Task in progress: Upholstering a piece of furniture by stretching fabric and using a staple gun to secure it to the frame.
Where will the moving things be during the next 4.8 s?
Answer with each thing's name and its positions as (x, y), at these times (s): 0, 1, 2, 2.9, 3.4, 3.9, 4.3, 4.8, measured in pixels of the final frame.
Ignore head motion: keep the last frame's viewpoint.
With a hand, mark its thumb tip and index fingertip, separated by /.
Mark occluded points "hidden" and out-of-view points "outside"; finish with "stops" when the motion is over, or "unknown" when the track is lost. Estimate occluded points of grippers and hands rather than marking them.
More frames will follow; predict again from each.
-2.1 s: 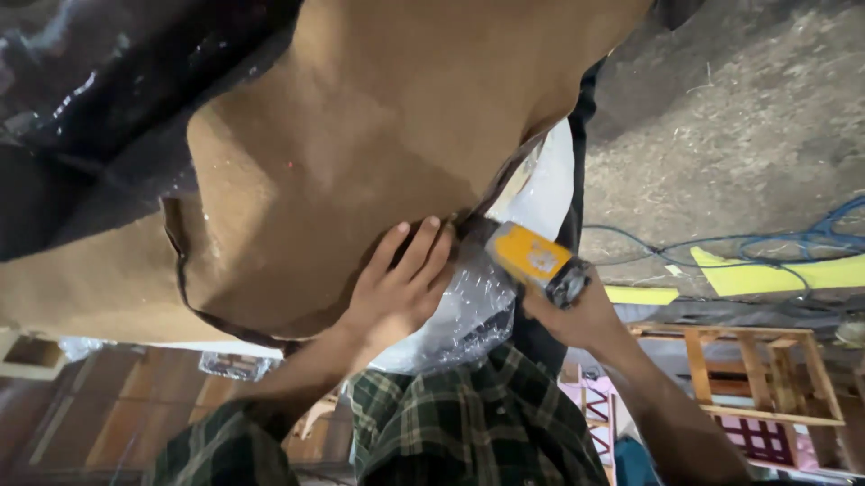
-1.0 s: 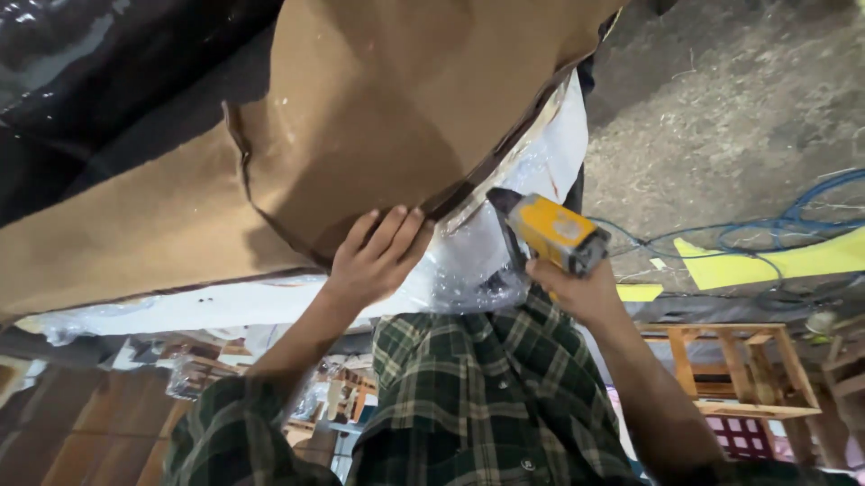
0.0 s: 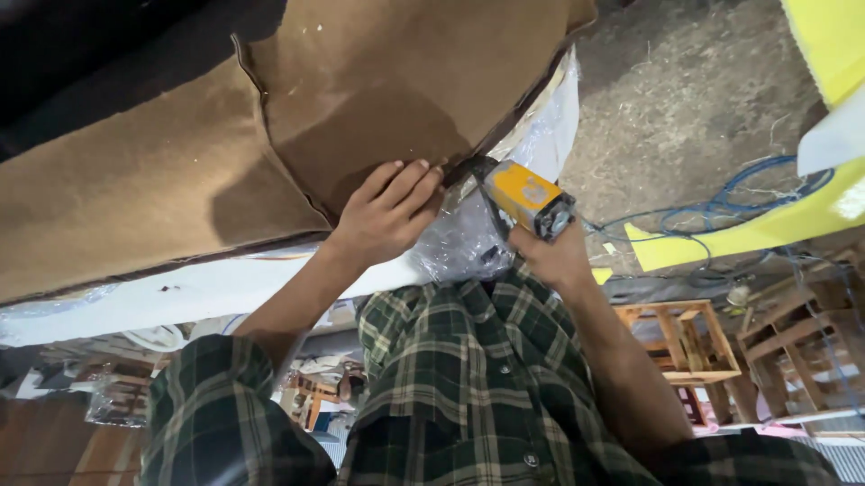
yellow pneumatic staple gun: (524, 197) (548, 249) (498, 230) (476, 254) (452, 274) (446, 269) (426, 273) (412, 277)
brown upholstery fabric: (345, 115) (300, 137) (275, 145) (251, 167) (221, 165) (196, 175) (175, 182) (171, 179)
left hand: (432, 207)/(431, 200) (355, 223)/(351, 225) (382, 227)/(402, 189) (360, 219)/(360, 195) (341, 215)/(339, 197) (326, 224)/(326, 198) (315, 232)/(322, 201) (302, 211)/(315, 196)
right hand: (515, 233)/(518, 200) (522, 287)/(521, 265) (475, 270)/(474, 251) (459, 286)/(453, 270) (429, 295)/(429, 293) (423, 292)/(423, 294) (402, 291)/(404, 283) (390, 298)/(391, 291)

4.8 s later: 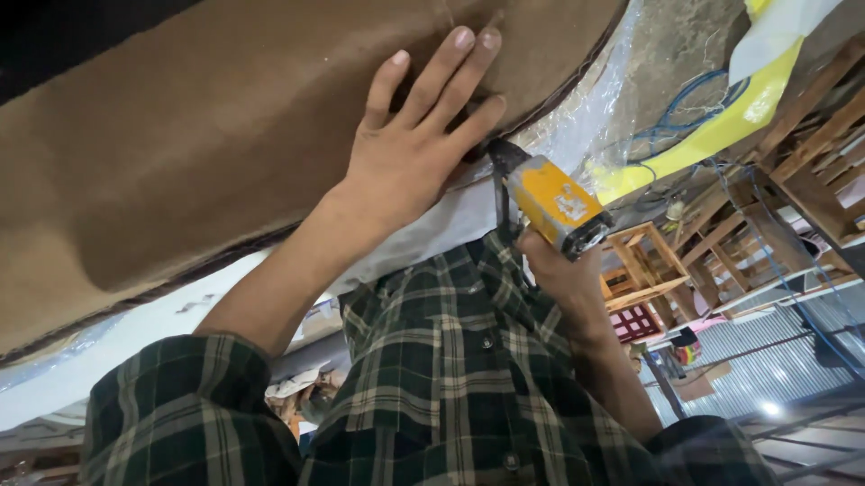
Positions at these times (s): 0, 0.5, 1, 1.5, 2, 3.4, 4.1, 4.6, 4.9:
yellow pneumatic staple gun: (554, 203) (540, 215) (531, 216) (534, 219) (512, 224) (498, 204) (495, 203) (632, 247) (596, 174)
brown upholstery fabric: (277, 121) (269, 118) (273, 128) (276, 112) (272, 125) (255, 141) (256, 138) (260, 133) (288, 43)
left hand: (453, 135)/(476, 110) (447, 160)/(481, 112) (448, 133)/(474, 112) (440, 140)/(482, 103) (455, 129)/(483, 96) (402, 151)/(462, 103) (402, 150)/(468, 93) (449, 169)/(449, 103) (453, 82)/outside
right hand: (530, 232)/(528, 225) (517, 241)/(515, 229) (510, 243)/(515, 226) (511, 247)/(512, 234) (490, 250)/(510, 233) (478, 242)/(499, 224) (479, 239)/(494, 218) (603, 268)/(605, 262) (594, 197)/(602, 195)

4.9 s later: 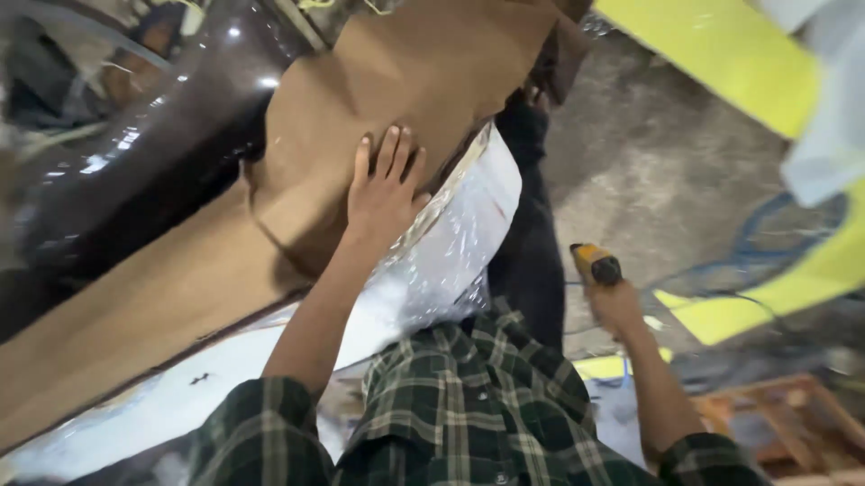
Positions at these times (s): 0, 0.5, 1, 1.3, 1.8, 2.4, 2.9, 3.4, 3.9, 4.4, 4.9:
yellow pneumatic staple gun: (595, 265) (595, 139) (593, 108) (592, 90) hidden hidden hidden hidden (568, 76) (531, 45) (536, 41)
brown upholstery fabric: (324, 175) (428, 11) (452, 73) (468, 41) outside outside (423, 8) (452, 23) (440, 52) (455, 58) (452, 64)
left hand: (428, 191)/(422, 140) (512, 69)/(507, 27) outside outside outside (493, 53)/(486, 45) (483, 57)/(483, 64) (492, 67)/(487, 59) (487, 67)/(481, 75) (488, 61)/(482, 69) (484, 58)/(480, 65)
right hand: (593, 283)/(604, 283) (589, 166)/(594, 158) unknown

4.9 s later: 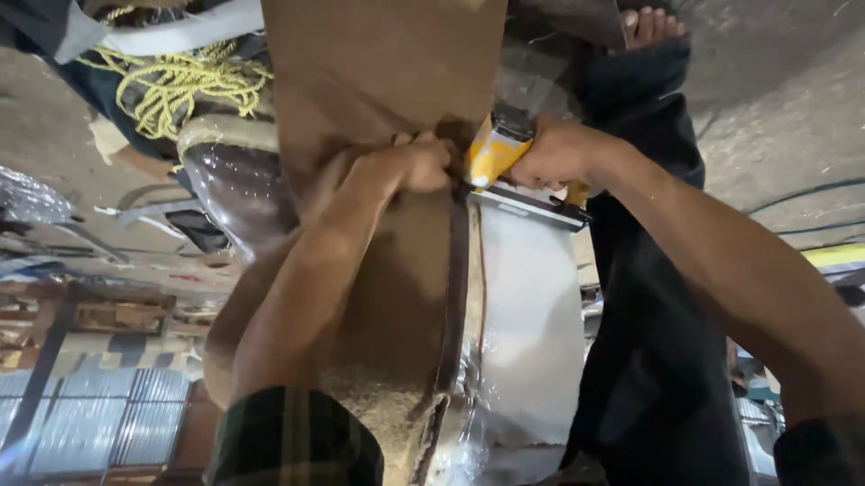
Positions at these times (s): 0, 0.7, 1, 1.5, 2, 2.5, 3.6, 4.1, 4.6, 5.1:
yellow pneumatic staple gun: (497, 147) (497, 163) (503, 177) (511, 177) (503, 194) (504, 215) (515, 256) (523, 322) (525, 342) (517, 366)
brown upholstery fabric: (392, 250) (389, 266) (389, 275) (348, 225) (337, 227) (339, 237) (338, 245) (319, 285) (316, 298) (317, 294)
left hand: (443, 181)/(458, 152) (448, 188)/(463, 175) (444, 189)/(470, 179) (457, 251)/(454, 207) (461, 283)/(459, 202) (449, 319)/(456, 206) (456, 367)/(456, 246) (454, 402)/(454, 297) (446, 389)/(450, 298) (436, 389)/(449, 295)
right hand: (521, 180)/(515, 167) (526, 203)/(520, 188) (525, 208)/(509, 189) (538, 218)/(538, 210) (532, 231)/(533, 205) (521, 260)/(527, 229) (533, 291)/(548, 254) (543, 357)/(560, 330) (537, 375)/(560, 342) (536, 397)/(555, 349)

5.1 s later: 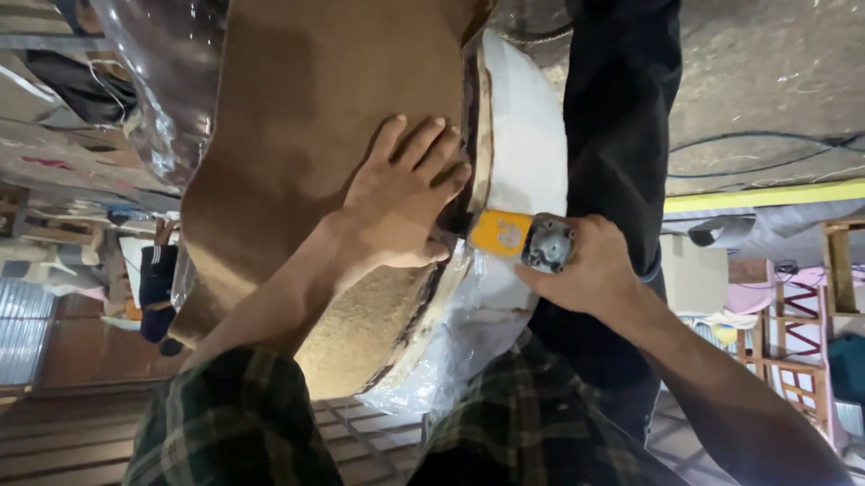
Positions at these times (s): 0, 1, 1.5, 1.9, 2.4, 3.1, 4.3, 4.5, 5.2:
yellow pneumatic staple gun: (518, 238) (510, 278) (626, 175) (698, 60) outside outside outside stops
brown upholstery fabric: (318, 149) (321, 154) (350, 177) (352, 163) (373, 152) (338, 194) (391, 356) (424, 336) (433, 298)
left hand: (440, 256)/(461, 165) (426, 272)/(460, 166) (377, 223)/(321, 136) (287, 213)/(240, 186) (371, 256)/(319, 239) (221, 338)/(243, 311) (432, 428)/(416, 422) (461, 430)/(445, 418) (455, 391)/(451, 388)
right hand: (528, 267)/(552, 224) (516, 305)/(513, 262) (622, 210)/(655, 171) (705, 105)/(727, 58) outside outside (442, 402)/(425, 400) (504, 384)/(491, 377) (528, 358)/(508, 341)

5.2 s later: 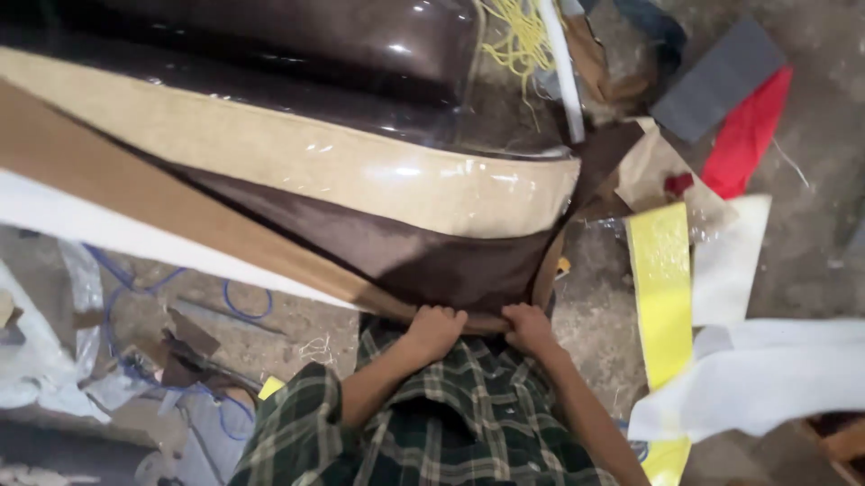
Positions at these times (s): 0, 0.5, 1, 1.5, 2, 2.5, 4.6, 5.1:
brown upholstery fabric: (406, 277) (380, 130) stops
left hand: (453, 326)/(453, 321) (496, 32)/(503, 8) (311, 245)/(275, 227) (377, 290)/(338, 272) (438, 359)/(416, 328) (370, 291)/(328, 271) (216, 311)/(215, 316) (100, 209)/(114, 192)
right hand: (510, 332)/(504, 315) (636, 63)/(636, 60) (563, 280)/(562, 268) (621, 282)/(616, 282) (655, 370)/(648, 363) (574, 462)/(572, 455) (501, 401)/(504, 393) (359, 264)/(359, 252)

